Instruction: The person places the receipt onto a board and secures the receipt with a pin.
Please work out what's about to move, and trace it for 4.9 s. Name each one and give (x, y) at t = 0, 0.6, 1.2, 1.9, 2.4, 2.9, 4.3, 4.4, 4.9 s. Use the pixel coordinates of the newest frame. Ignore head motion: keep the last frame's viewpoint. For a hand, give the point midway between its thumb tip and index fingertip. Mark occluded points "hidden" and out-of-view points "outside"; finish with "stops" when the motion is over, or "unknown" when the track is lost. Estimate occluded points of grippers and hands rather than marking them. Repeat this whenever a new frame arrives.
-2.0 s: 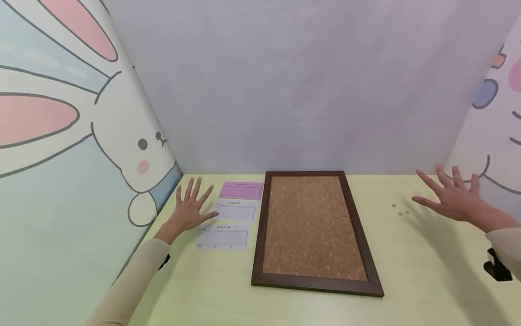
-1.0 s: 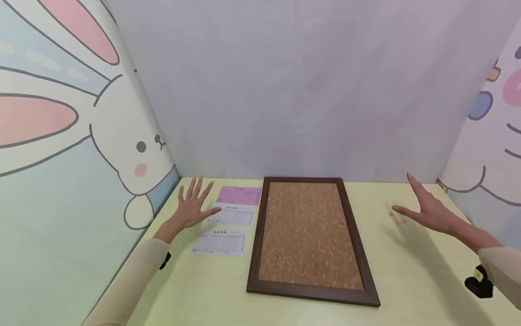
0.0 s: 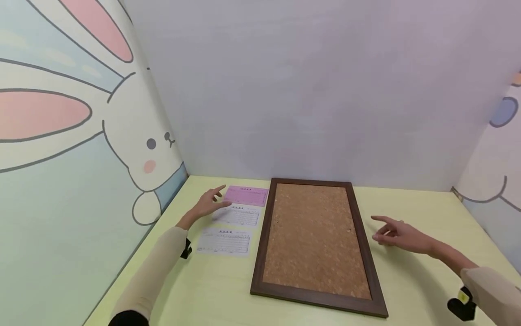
pink receipt: (245, 196) (245, 196) (245, 196) (246, 196) (244, 192) (244, 195) (284, 180) (286, 181) (296, 189)
left hand: (225, 195) (225, 191) (227, 191) (228, 194) (228, 193) (222, 191) (259, 181) (261, 182) (271, 188)
right hand: (378, 229) (366, 232) (366, 232) (366, 232) (366, 231) (367, 235) (329, 196) (326, 192) (324, 189)

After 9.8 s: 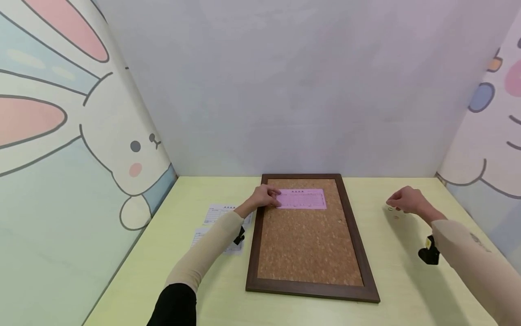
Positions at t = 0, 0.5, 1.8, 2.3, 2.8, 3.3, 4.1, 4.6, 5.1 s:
metal thumbtack: (390, 208) (389, 207) (318, 209) (320, 208) (322, 211) (324, 195) (321, 190) stops
right hand: (395, 205) (397, 211) (320, 215) (323, 212) (324, 215) (328, 198) (325, 192) stops

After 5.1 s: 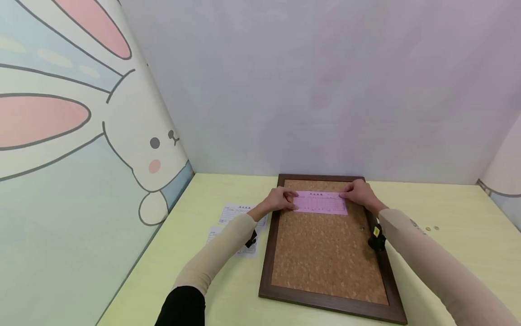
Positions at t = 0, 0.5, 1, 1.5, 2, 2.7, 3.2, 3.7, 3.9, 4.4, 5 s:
white receipt: (234, 212) (234, 212) (234, 212) (234, 212) (234, 212) (234, 212) (234, 212) (234, 212) (234, 212) (248, 219) (247, 217)
left hand: (298, 203) (298, 203) (298, 203) (298, 203) (299, 203) (297, 202) (258, 197) (227, 208) (228, 211) stops
right hand: (345, 196) (344, 196) (344, 196) (344, 197) (348, 205) (372, 215) stops

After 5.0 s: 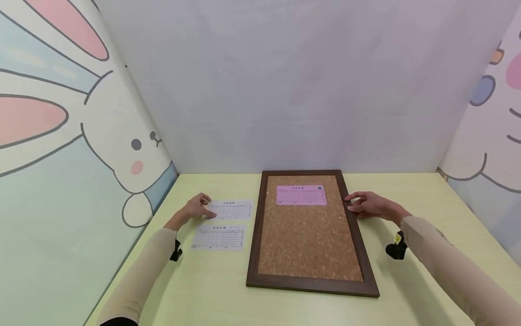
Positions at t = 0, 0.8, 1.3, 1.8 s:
white receipt: (229, 210) (228, 211) (228, 198) (237, 193)
left hand: (210, 210) (206, 205) (204, 196) (213, 193)
right hand: (350, 207) (351, 208) (356, 201) (344, 198)

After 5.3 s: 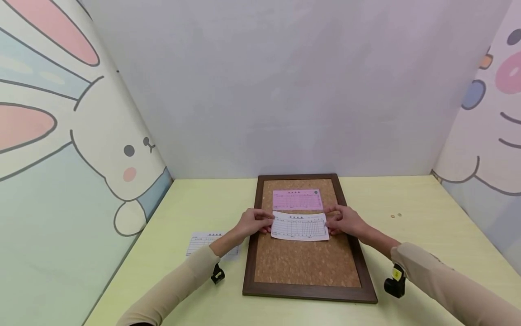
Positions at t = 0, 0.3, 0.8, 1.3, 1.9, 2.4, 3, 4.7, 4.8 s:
metal thumbtack: (392, 216) (392, 216) (392, 216) (392, 216) (392, 216) (392, 216) (376, 209) (324, 230) (325, 228)
right hand: (327, 222) (326, 224) (325, 227) (342, 215) (394, 214) (398, 221) (382, 215) (326, 237) (328, 236)

